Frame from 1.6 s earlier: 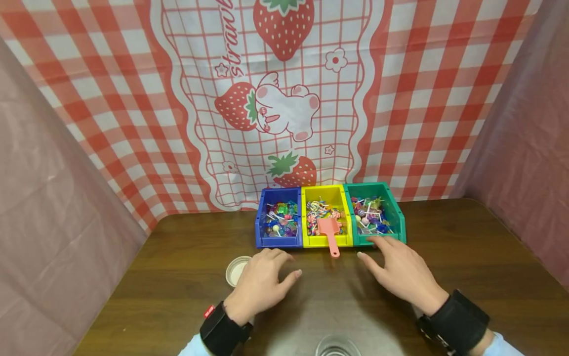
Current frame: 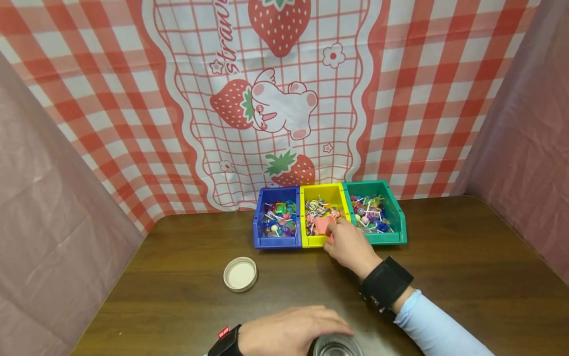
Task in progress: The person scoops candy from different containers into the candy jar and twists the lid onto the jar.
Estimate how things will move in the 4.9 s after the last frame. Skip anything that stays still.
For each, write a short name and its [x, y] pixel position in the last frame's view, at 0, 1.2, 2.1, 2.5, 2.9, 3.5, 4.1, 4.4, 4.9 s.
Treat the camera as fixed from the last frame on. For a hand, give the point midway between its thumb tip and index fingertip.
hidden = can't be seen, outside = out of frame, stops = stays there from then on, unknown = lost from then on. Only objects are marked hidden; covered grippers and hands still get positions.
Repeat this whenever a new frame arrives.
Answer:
pink plastic scoop: [324, 226] [324, 226] [324, 225] [324, 225] [322, 226] [328, 222] [323, 213] [330, 218] [331, 216]
clear candy jar: [338, 348] [332, 314] [333, 305] stops
left hand: [348, 350] [340, 305] [302, 237] [270, 206] [267, 207] [270, 216] [266, 222] stops
right hand: [331, 239] [331, 240] [332, 239] [333, 238] [332, 239] [341, 223] [337, 210] [340, 204] [336, 199]

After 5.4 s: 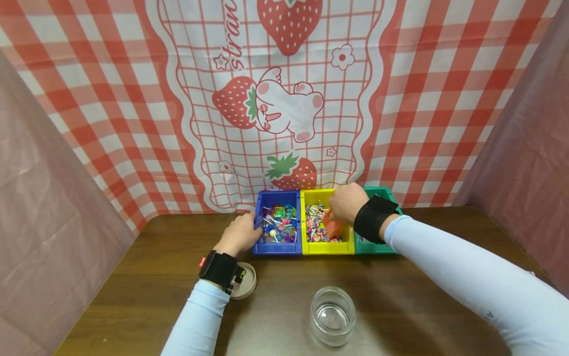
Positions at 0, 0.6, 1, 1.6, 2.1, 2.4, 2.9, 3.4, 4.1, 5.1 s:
pink plastic scoop: [333, 226] [327, 228] [319, 228] [320, 229] [323, 224] [324, 220] [329, 212] [338, 208] [350, 250] [353, 298]
bunch of swirl lollipops: hidden hidden hidden hidden hidden [314, 223] [317, 211] [325, 205] [341, 251] [344, 301]
right hand: [343, 214] [340, 221] [334, 220] [337, 224] [341, 222] [344, 219] [352, 216] [362, 214] [375, 253] [374, 291]

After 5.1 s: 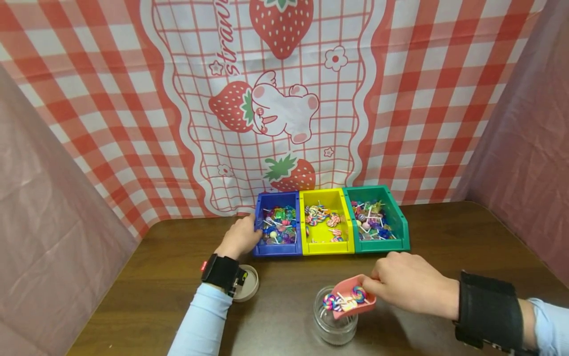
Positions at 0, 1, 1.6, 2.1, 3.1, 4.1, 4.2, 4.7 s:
pink plastic scoop: [353, 297] [353, 294] [349, 292] [346, 286] [327, 201] [323, 206] stops
bunch of swirl lollipops: [345, 300] [345, 303] [343, 303] [333, 316] stops
right hand: [374, 289] [373, 282] [366, 278] [364, 272] [347, 201] [338, 200] stops

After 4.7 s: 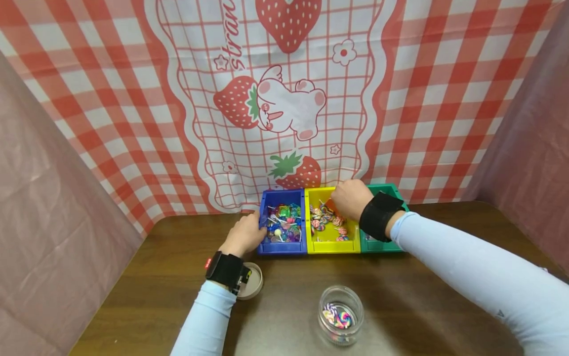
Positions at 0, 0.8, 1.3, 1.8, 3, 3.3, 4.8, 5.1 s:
pink plastic scoop: [332, 206] [330, 218] [326, 217] [326, 212] [323, 214] [321, 218] [320, 209] [321, 210]
right hand: [346, 201] [344, 212] [342, 211] [341, 211] [337, 213] [337, 215] [331, 208] [336, 207]

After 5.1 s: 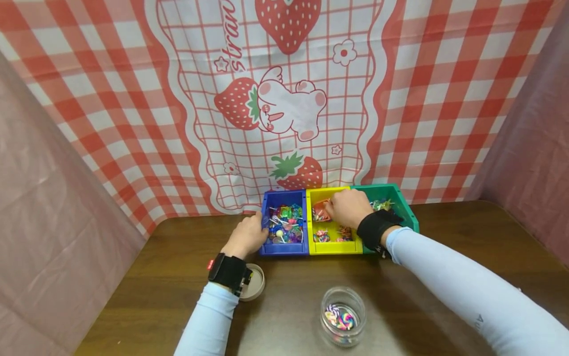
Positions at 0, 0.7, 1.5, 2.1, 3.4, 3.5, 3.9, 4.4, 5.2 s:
pink plastic scoop: [323, 211] [328, 215] [322, 220] [325, 222] [329, 217] [328, 217] [327, 221] [327, 218] [328, 222]
right hand: [338, 208] [349, 211] [338, 213] [342, 213] [349, 211] [349, 211] [348, 216] stops

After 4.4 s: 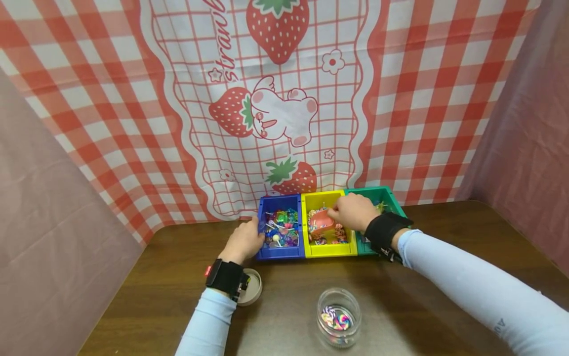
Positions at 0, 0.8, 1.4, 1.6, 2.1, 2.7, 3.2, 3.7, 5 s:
pink plastic scoop: [322, 221] [323, 225] [325, 231] [324, 233] [324, 232] [327, 224] [335, 242] [353, 288] [334, 224]
rainbow swirl lollipop: hidden hidden hidden hidden hidden [317, 230] [325, 252] [345, 296] hidden
right hand: [339, 216] [338, 217] [335, 221] [334, 224] [340, 223] [348, 219] [356, 235] [372, 275] [345, 221]

